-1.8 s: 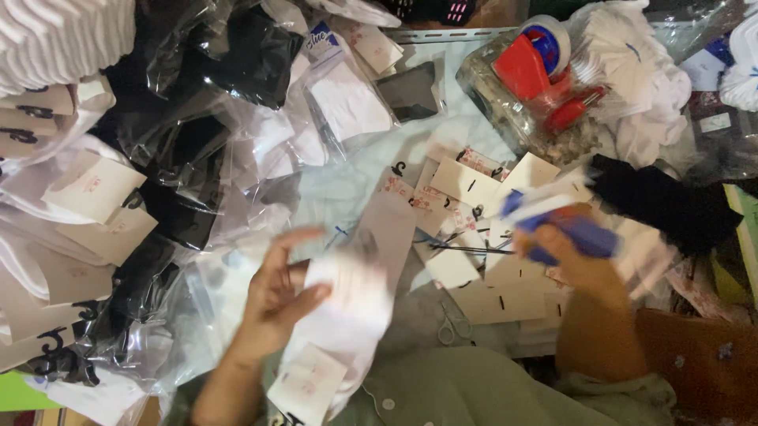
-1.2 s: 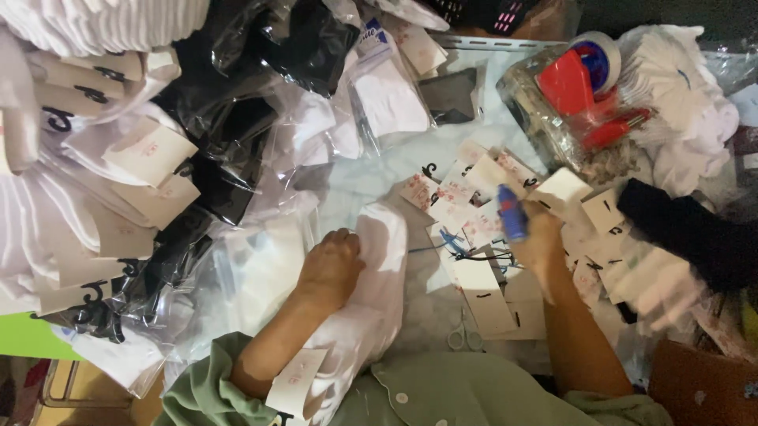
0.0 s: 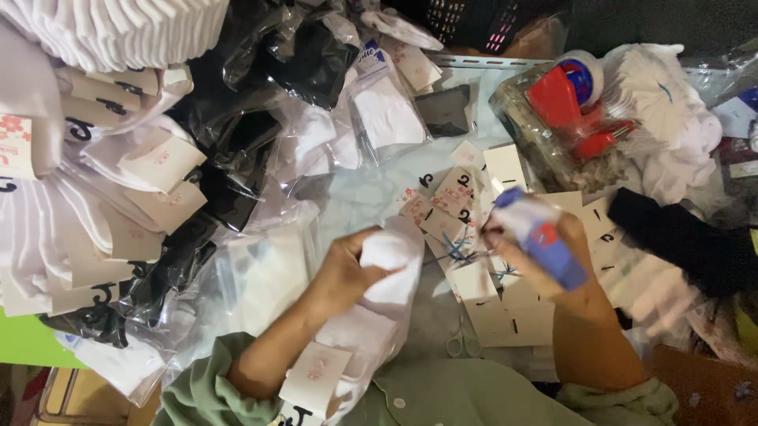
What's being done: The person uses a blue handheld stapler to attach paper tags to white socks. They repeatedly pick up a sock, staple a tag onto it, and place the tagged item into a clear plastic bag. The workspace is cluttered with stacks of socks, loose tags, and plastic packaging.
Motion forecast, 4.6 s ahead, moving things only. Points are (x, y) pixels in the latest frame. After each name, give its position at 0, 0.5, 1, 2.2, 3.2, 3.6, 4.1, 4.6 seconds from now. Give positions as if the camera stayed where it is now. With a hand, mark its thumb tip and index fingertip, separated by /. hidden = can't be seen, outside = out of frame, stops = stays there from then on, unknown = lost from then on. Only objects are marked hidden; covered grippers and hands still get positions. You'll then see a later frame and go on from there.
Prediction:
blue tagging gun: (542, 240) (462, 258) (468, 262) (432, 285) (460, 209) (453, 199) (549, 203) (465, 271)
bundle of white socks: (361, 317) (371, 329) (374, 327) (390, 315) (356, 315) (346, 323) (349, 318) (358, 336)
floral paper tag with hook: (483, 225) (411, 279) (421, 288) (387, 234) hidden hidden hidden hidden
floral paper tag with hook: hidden hidden hidden (439, 204) (428, 209) (431, 201) (504, 222) (406, 267)
left hand: (409, 270)/(402, 240) (403, 283)/(423, 252) (408, 277)/(393, 257) (396, 269)/(397, 259) (361, 307)/(368, 327) (363, 279)/(345, 264) (377, 262)/(365, 225) (401, 265)/(413, 236)
right hand: (492, 244)/(492, 215) (418, 276)/(424, 253) (424, 269)/(441, 240) (405, 288)/(414, 277) (450, 223)/(451, 206) (441, 214)/(450, 201) (500, 209)/(506, 194) (425, 277)/(428, 252)

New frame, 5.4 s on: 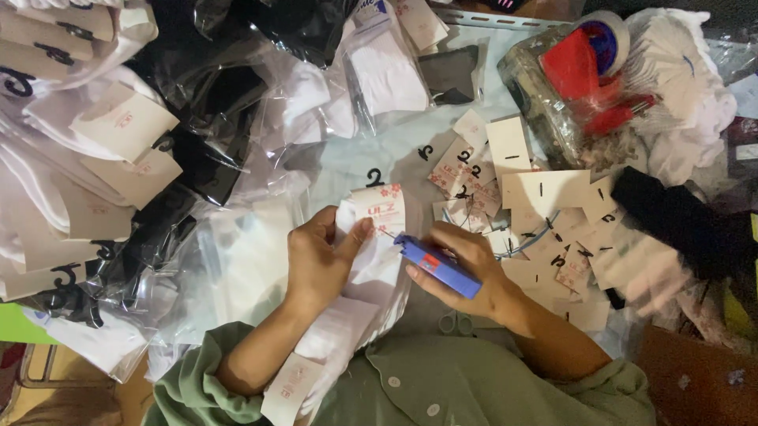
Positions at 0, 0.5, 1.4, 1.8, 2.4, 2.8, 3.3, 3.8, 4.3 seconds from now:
blue tagging gun: (438, 266) (427, 257) (436, 258) (446, 257) (453, 263) (454, 258) (453, 255) (576, 202) (453, 163)
bundle of white socks: (353, 302) (360, 308) (360, 301) (368, 299) (369, 303) (367, 305) (368, 301) (373, 285) (370, 269)
floral paper tag with hook: (379, 211) (395, 210) (395, 212) (384, 210) (386, 218) (379, 222) (390, 218) (418, 325) (424, 357)
left hand: (362, 228)/(355, 235) (370, 236)/(379, 223) (381, 244)/(388, 235) (394, 252)/(413, 233) (411, 252)/(410, 244) (408, 248)/(400, 251) (406, 256)/(411, 229) (360, 260)/(382, 228) (372, 223)/(348, 209)
right hand: (411, 265)/(421, 255) (400, 254)/(412, 255) (401, 254)/(408, 251) (418, 257)/(423, 265) (425, 264)/(431, 268) (422, 267)/(433, 258) (447, 241)/(429, 271) (545, 199)/(522, 187) (463, 181)/(465, 143)

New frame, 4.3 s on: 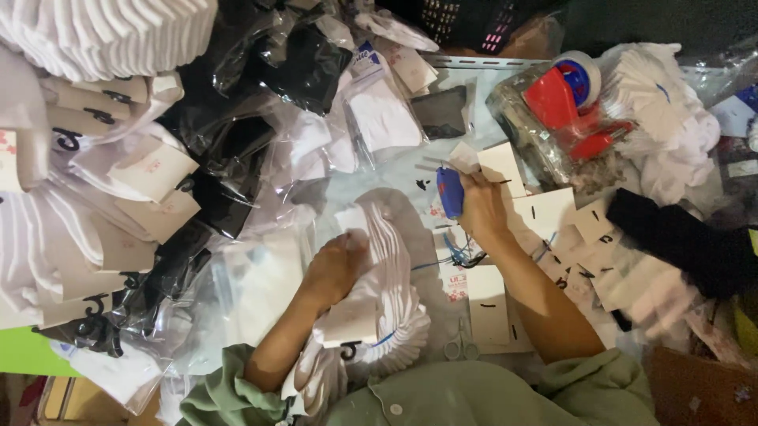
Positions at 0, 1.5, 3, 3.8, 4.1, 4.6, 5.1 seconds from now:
blue tagging gun: (450, 192) (521, 207) (481, 273) (456, 276) (457, 272) (559, 209) (467, 200)
bundle of white socks: (373, 296) (355, 308) (373, 311) (367, 295) (372, 296) (386, 294) (397, 296)
floral paper tag with hook: (480, 178) (471, 193) (408, 223) (417, 209) (427, 208) (434, 248) (442, 287)
left hand: (373, 251)/(351, 238) (379, 277)/(381, 255) (395, 251)/(392, 250) (411, 266)/(419, 247) (419, 268)/(421, 239) (423, 285)/(424, 267) (412, 320)/(417, 253)
right hand: (461, 209)/(460, 173) (481, 200)/(487, 193) (449, 269)/(454, 250) (425, 276)/(431, 277) (448, 263)/(431, 283) (521, 204)/(530, 222) (479, 218)/(476, 192)

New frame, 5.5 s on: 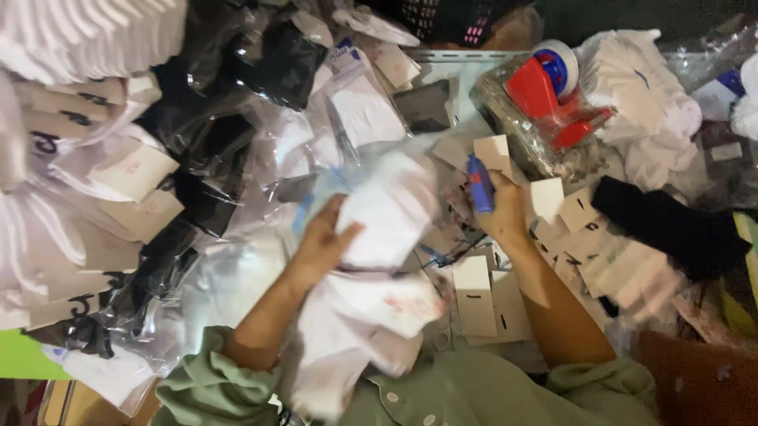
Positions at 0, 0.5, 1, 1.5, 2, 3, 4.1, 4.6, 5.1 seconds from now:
blue tagging gun: (480, 185) (478, 186) (516, 183) (507, 240) (448, 251) (413, 261) (528, 181) (446, 183) (516, 168)
bundle of white socks: (367, 278) (351, 319) (358, 320) (362, 323) (364, 326) (361, 328) (353, 316) (369, 307) (367, 305)
floral paper tag with hook: (409, 302) (392, 332) stops
floral paper tag with hook: hidden (440, 203) (460, 189) (431, 246) (394, 249) (373, 212) hidden (322, 334) (322, 334)
floral paper tag with hook: hidden hidden hidden hidden hidden hidden hidden (468, 169) (474, 185)
left hand: (362, 233)/(355, 204) (355, 263)/(347, 248) (367, 266)/(361, 263) (385, 271)/(380, 250) (389, 268)/(377, 242) (364, 254)/(368, 245) (321, 233)/(344, 247) (375, 257)/(368, 249) (383, 260)/(375, 232)
right hand: (479, 201)/(478, 186) (461, 193)/(462, 183) (482, 177)/(488, 167) (460, 227)/(450, 211) (417, 251)/(425, 225) (391, 261)/(402, 259) (497, 185)/(497, 188) (464, 200)/(459, 171) (480, 182)/(480, 170)

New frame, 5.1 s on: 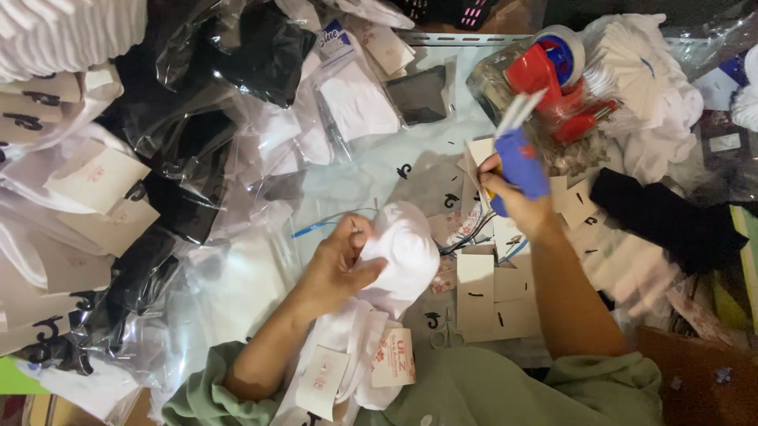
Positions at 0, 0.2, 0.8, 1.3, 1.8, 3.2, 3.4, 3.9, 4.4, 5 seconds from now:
blue tagging gun: (520, 164) (550, 198) (463, 252) (453, 271) (424, 270) (475, 219) (461, 214) (544, 180) (595, 248) (461, 270)
bundle of white socks: (365, 314) (364, 322) (366, 330) (366, 321) (368, 328) (370, 319) (370, 318) (373, 317) (375, 313) (373, 333)
floral paper tag with hook: (476, 183) (471, 208) (405, 269) (378, 230) (383, 226) (333, 363) stops
floral paper tag with hook: hidden hidden hidden hidden hidden hidden (500, 200) (504, 190) (520, 256) (405, 256)
left hand: (380, 265)/(372, 236) (395, 269)/(393, 222) (409, 281)/(412, 240) (374, 244)/(368, 246) (374, 246)/(377, 236) (387, 255)/(370, 246) (380, 258)/(372, 250) (387, 267)/(383, 256) (400, 263)/(389, 231) (403, 249)/(396, 217)
right hand: (481, 178)/(481, 165) (479, 206)/(486, 194) (415, 269)/(428, 227) (418, 267)/(428, 246) (399, 264)/(414, 261) (478, 232)/(477, 214) (480, 223)/(472, 197) (508, 188)/(521, 171) (525, 246)/(531, 238) (424, 261)/(428, 248)

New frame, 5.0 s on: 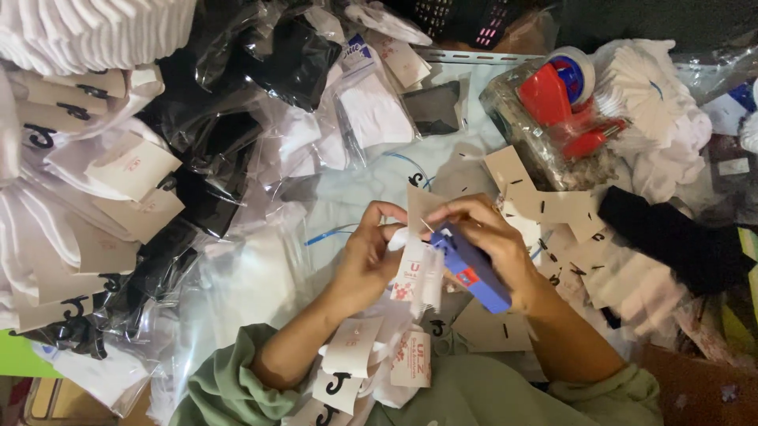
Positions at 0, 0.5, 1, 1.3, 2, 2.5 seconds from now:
blue tagging gun: (470, 270) (482, 238) (442, 268) (439, 261) (451, 262) (489, 235)
floral paper tag with hook: (417, 254) (420, 249) (392, 218) (405, 220) (408, 227) (335, 334)
left hand: (414, 249)/(409, 218) (411, 249)/(409, 244) (383, 227)/(384, 219) (390, 244)/(395, 229) (405, 253)/(408, 219) (329, 231)/(340, 231)
right hand: (435, 259)/(439, 248) (438, 251)/(455, 219) (422, 275)/(433, 268) (415, 262)/(423, 258) (447, 245)/(436, 280) (495, 261)/(500, 221)

